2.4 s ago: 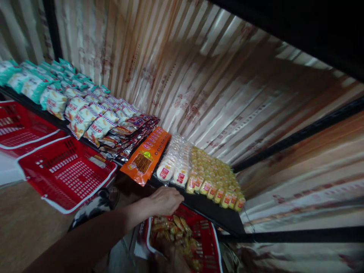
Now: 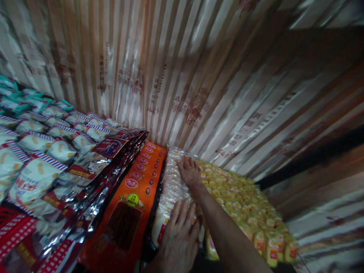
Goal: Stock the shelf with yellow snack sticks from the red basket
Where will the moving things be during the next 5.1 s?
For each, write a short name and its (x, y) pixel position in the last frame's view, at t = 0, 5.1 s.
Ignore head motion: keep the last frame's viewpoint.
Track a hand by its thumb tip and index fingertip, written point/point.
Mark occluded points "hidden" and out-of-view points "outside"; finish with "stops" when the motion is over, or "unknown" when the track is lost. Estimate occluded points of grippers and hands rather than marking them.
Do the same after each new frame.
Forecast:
left hand: (201, 241)/(201, 217) (198, 253)/(198, 231)
right hand: (178, 165)/(181, 157) (172, 168)/(169, 167)

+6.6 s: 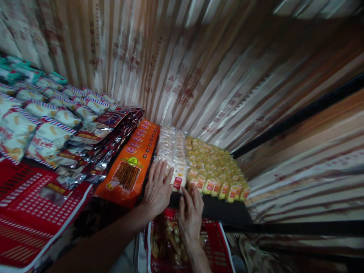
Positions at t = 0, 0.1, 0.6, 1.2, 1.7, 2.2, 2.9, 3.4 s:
left hand: (173, 185)/(173, 169) (170, 186)/(172, 172) (178, 197)/(185, 186) (185, 200)/(191, 190) (193, 204)/(198, 193) (159, 194)/(167, 180) (164, 186)/(164, 175) (160, 181)/(160, 165)
right hand: (182, 198)/(182, 186) (182, 203)/(180, 191) (193, 202)/(193, 193) (196, 195)/(195, 190) (203, 199)/(201, 191) (194, 200)/(191, 194) (182, 194)/(180, 185) (182, 194)/(182, 187)

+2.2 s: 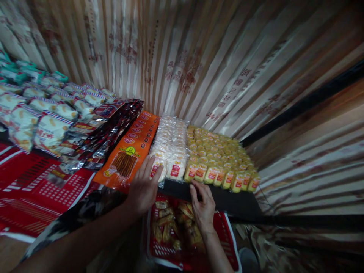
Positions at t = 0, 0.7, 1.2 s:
left hand: (155, 180)/(163, 168) (161, 173)/(161, 163) (157, 168)/(157, 153)
right hand: (192, 187)/(190, 182) (180, 182)/(179, 173) (180, 182)/(181, 175)

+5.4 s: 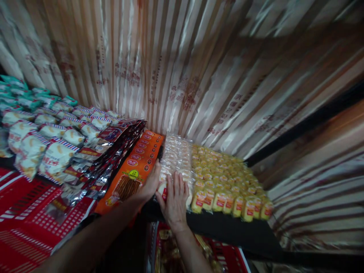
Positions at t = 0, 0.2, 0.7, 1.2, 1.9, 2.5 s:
left hand: (159, 163)/(160, 160) (162, 171)/(160, 165) (161, 177)/(157, 166) (158, 174)/(160, 168) (162, 178)/(159, 168) (164, 180)/(159, 167)
right hand: (160, 191)/(168, 176) (162, 192)/(169, 176) (170, 197)/(179, 183) (167, 199)/(168, 185) (174, 208)/(179, 193) (175, 208)/(179, 193)

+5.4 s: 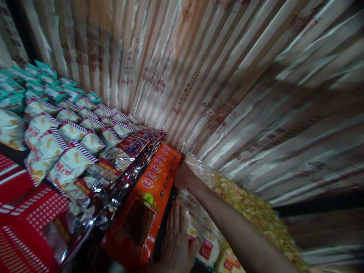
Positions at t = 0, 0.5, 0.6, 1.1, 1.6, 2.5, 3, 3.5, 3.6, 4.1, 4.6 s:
rows of clear-wrapped white round cakes: (196, 208) (196, 208) (196, 208) (195, 204) (195, 198) (199, 205) (199, 205) (200, 206) (199, 207) (198, 205) (196, 204)
left hand: (191, 240)/(182, 207) (191, 239)/(181, 208) (190, 239)/(181, 210) (190, 238)/(179, 212) (184, 234)/(180, 206) (181, 199)/(180, 191) unknown

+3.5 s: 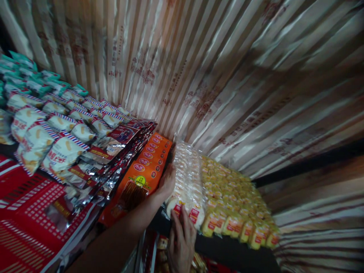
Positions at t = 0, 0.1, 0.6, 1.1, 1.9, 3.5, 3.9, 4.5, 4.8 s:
right hand: (174, 228)/(173, 212) (175, 229)/(174, 213) (179, 233)/(176, 216) (193, 224)/(192, 207) (180, 170)/(182, 160) unknown

